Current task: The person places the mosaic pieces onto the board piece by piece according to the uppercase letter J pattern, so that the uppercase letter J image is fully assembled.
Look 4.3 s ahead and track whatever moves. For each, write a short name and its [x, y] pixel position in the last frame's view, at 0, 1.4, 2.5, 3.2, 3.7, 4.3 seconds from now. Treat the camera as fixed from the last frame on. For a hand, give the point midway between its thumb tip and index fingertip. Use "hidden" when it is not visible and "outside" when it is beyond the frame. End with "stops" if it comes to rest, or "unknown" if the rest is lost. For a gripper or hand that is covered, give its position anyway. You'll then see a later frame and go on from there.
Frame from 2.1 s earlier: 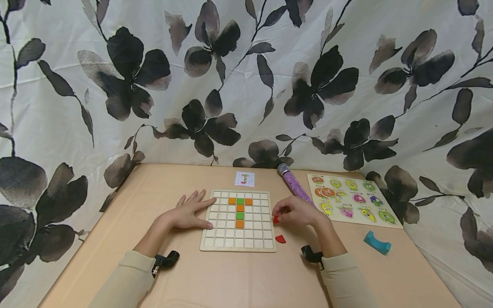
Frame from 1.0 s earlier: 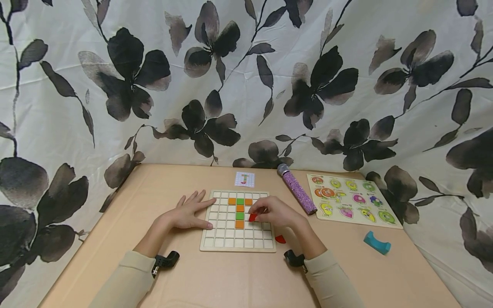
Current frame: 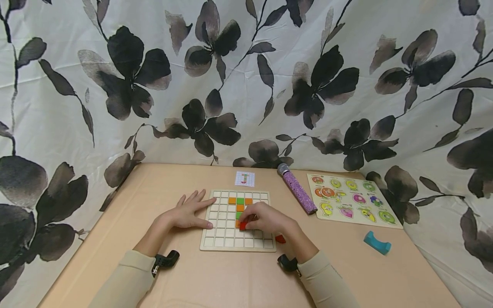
right hand: [240, 227] [235, 234] [244, 222] [257, 217] [268, 221] [278, 238]

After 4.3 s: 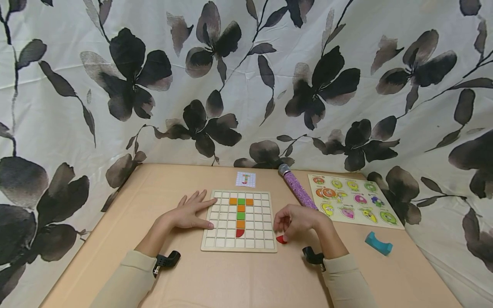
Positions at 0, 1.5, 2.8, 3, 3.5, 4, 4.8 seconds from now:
red quarter-circle mosaic tile: [281, 240] [281, 234] [279, 229] [276, 224] [264, 217] [252, 214] [238, 217]
right hand: [279, 238] [281, 237] [277, 232] [273, 228] [260, 218] [249, 214] [235, 217]

